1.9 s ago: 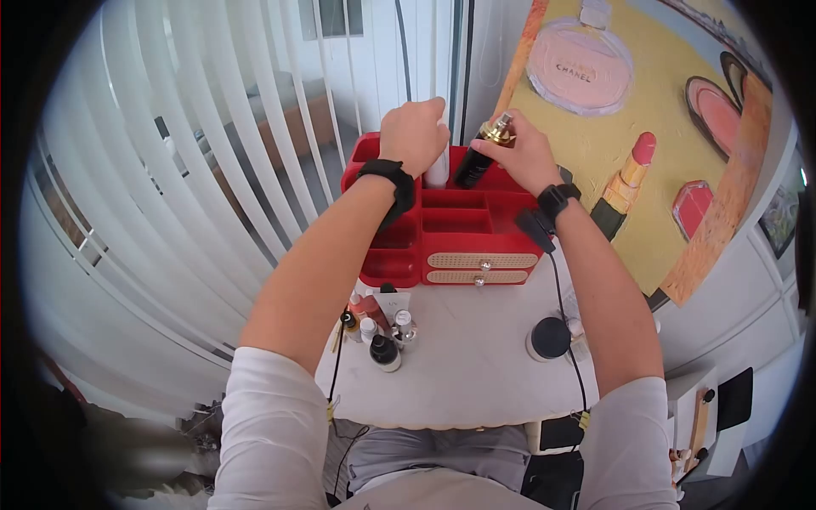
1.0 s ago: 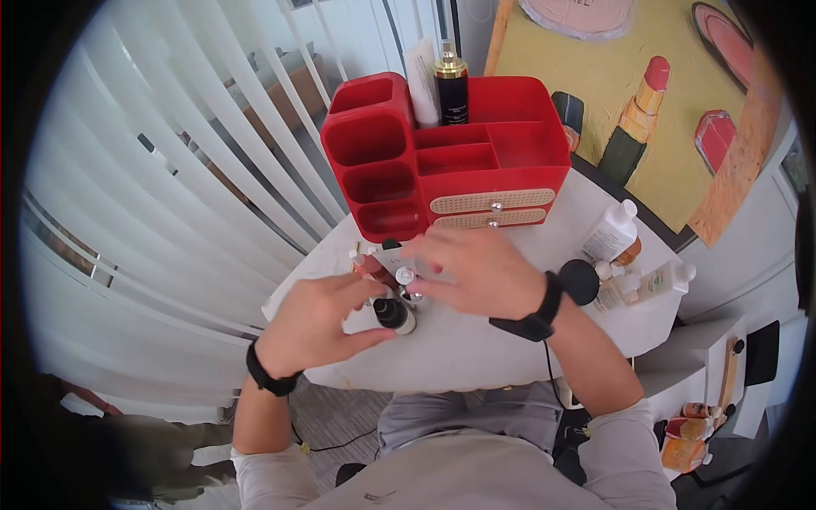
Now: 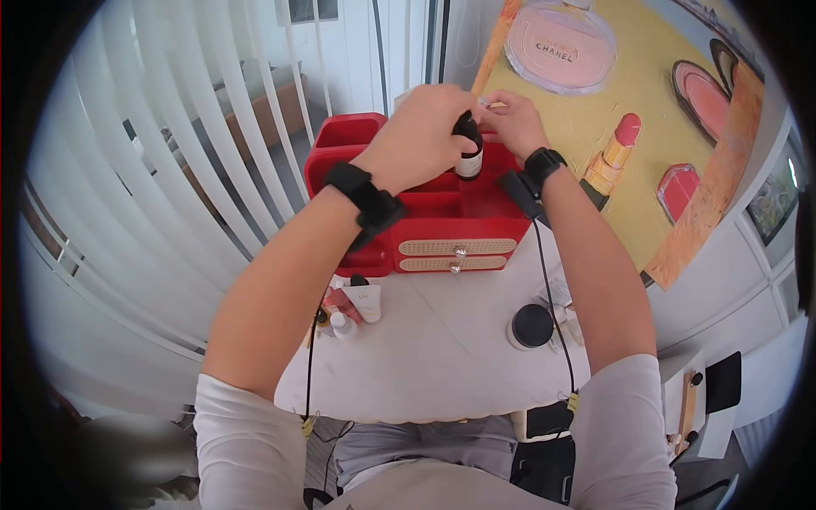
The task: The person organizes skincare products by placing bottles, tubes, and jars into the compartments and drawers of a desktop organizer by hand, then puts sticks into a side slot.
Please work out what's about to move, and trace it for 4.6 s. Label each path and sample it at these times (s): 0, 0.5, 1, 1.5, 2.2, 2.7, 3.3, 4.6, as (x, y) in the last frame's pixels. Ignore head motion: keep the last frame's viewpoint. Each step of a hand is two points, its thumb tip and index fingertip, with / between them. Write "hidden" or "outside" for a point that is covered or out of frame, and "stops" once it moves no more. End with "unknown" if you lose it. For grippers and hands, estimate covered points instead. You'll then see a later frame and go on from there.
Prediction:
slim silver bottle: (483, 108) (468, 118) (452, 128) stops
small white tube: (366, 302) (366, 302) (366, 302) (431, 259) (484, 118) stops
small white bottle: (342, 324) (342, 324) (342, 324) (342, 324) (342, 324) (354, 335) (404, 170) (408, 162)
amber bottle with black cap: (321, 320) (321, 320) (321, 320) (321, 320) (321, 320) (318, 329) (375, 234) (435, 171)
dark bottle with black cap and pale label: (358, 280) (358, 280) (358, 280) (358, 280) (358, 280) (358, 280) (358, 280) (457, 228)
left hand: (466, 141)/(465, 121) (476, 131)/(480, 117) (379, 225)/(363, 221) (335, 342)/(329, 312) (321, 342)/(308, 300) (330, 339)/(319, 320) (380, 260)/(376, 228) (352, 321)/(349, 303)
right hand: (470, 108)/(476, 105) (488, 153)/(477, 129) (486, 157)/(492, 134) (442, 259)/(440, 243) (499, 140)/(501, 121) (357, 341)/(348, 320) (403, 169)/(404, 149) (471, 225)/(475, 203)

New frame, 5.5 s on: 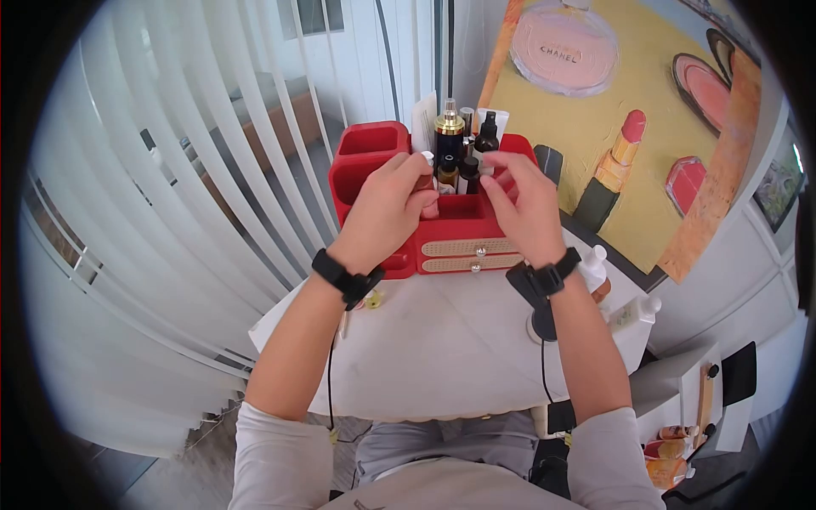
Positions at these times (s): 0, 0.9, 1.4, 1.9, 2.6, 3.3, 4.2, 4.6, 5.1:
small yellow bottle with white cap: (374, 300) (467, 230) (471, 202) stops
small pink bottle with white cap: hidden (358, 302) (450, 203) stops
round jar with black lid: (542, 324) (542, 324) (542, 324) (542, 324) (541, 322) (518, 330) (440, 266) hidden hidden
red drawer with woven front: (473, 264) (473, 264) (473, 264) (473, 264) (473, 264) (475, 284) (477, 281) (474, 262) (473, 262)
clear rectangular bottle with label: hidden hidden hidden hidden hidden hidden (583, 330) (583, 330) (547, 300)
left hand: (432, 193)/(426, 179) (361, 305)/(361, 300) (448, 205)/(457, 189) (455, 206)/(468, 187) (456, 333)/(455, 318) (470, 313)/(477, 288) (483, 314)/(481, 288) (481, 286)/(478, 261) (515, 329)/(519, 293)
right hand: (487, 180)/(489, 160) (472, 235)/(474, 226) (489, 200)/(492, 187) (576, 249)/(576, 233) (560, 322)/(542, 299) (516, 353)/(521, 306) (596, 315)/(602, 304) (600, 315)/(608, 301) (567, 308)/(567, 284)

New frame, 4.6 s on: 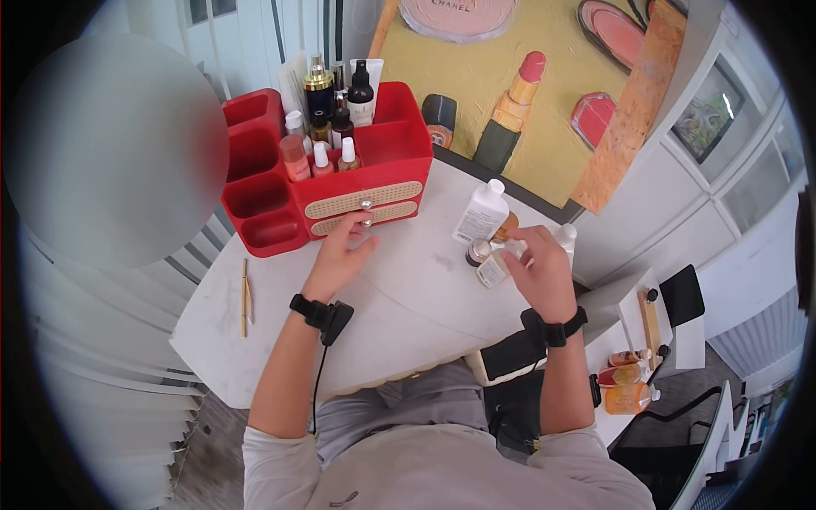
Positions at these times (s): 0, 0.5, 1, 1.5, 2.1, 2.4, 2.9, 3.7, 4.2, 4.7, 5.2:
clear rectangular bottle with label: (493, 270) (440, 242) (391, 93) stops
pale pink foundation bottle: hidden hidden hidden (511, 259) (494, 242) (411, 94) (405, 108) stops
small glass jar with silver lid: (478, 252) (478, 252) (478, 252) (478, 252) (472, 255) (469, 256) (435, 268) (419, 186) hidden hidden hidden
small dark jar with shiny lid: hidden hidden hidden (496, 247) (496, 247) (496, 247) (496, 247) (482, 262) (461, 276) (446, 267) (362, 140)
left hand: (376, 242)/(369, 217) (415, 279)/(413, 240) (380, 284)/(374, 252) (368, 274)/(365, 256) (469, 269)/(482, 250) (464, 273)/(477, 252) (435, 280)/(436, 271) (419, 203)/(425, 166) (391, 103)/(390, 101) (405, 111)/(396, 109) (357, 274)/(353, 255)
right hand: (508, 251)/(515, 235) (466, 247)/(461, 222) (397, 87)/(394, 70) (490, 193)/(497, 179) (511, 229)/(516, 226) (413, 77)/(424, 75) (411, 103)/(428, 95) (480, 282)/(485, 265) (462, 288)/(467, 275) (447, 276)/(452, 260) (361, 141)/(366, 135)

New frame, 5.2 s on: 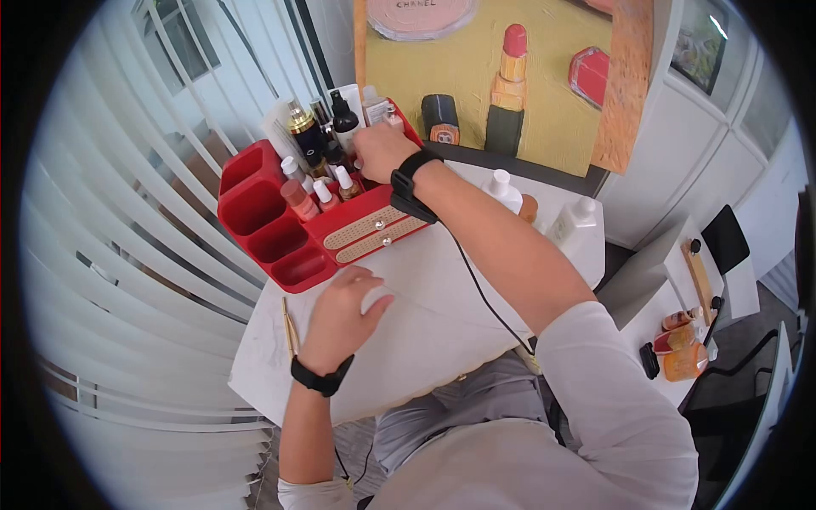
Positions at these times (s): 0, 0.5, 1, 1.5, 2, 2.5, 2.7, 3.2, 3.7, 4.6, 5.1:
amber jar with wooden lid: (528, 208) (528, 208) (483, 146) (392, 151) (390, 151) (390, 151) (390, 151) (390, 151) (390, 151) hidden hidden
large white rectangular bottle: (502, 194) (502, 194) (458, 230) (418, 260) (421, 255) (399, 262) (398, 264) (400, 264) (404, 239) (376, 141) (376, 141)
small clear bottle with white cap: (537, 236) (537, 236) (537, 236) (517, 222) (490, 204) (454, 183) (414, 148) (412, 156) stops
left hand: (382, 294)/(374, 278) (475, 244)/(451, 197) (462, 250)/(448, 223) (429, 276)/(407, 252) (431, 275)/(408, 248) (408, 283)/(384, 256) (409, 283)/(384, 255) (407, 285)/(383, 252) (403, 270)/(379, 240) (383, 286)/(375, 278) (398, 247)/(381, 212)
right hand: (361, 165)/(364, 159) (539, 177)/(526, 154) (484, 153)/(494, 132) (394, 157)/(391, 136) (524, 231)/(522, 229) (454, 202)/(454, 182) (416, 153)/(412, 135) (415, 160)/(399, 148) (406, 268)/(393, 221) (417, 165)/(407, 108) (560, 242)/(587, 208)

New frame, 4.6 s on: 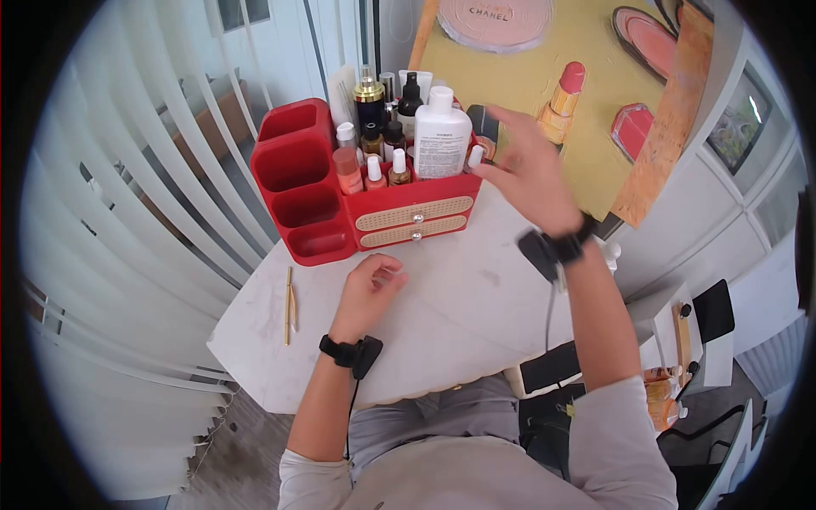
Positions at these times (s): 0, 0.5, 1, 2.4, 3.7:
pale green bottle with white cap: (611, 255) (590, 267) (496, 280) hidden hidden
thin golden sticks: (291, 305) (291, 305) (291, 305) (291, 305) (303, 240)
left hand: (404, 280)/(397, 270) (433, 245)/(423, 206) (425, 259)/(430, 229) (421, 237)/(426, 210) (294, 259)/(291, 258)
right hand: (482, 170)/(489, 113) (578, 277)/(608, 252) (490, 296)/(502, 248) (466, 233)/(465, 243) (474, 241)/(469, 240)

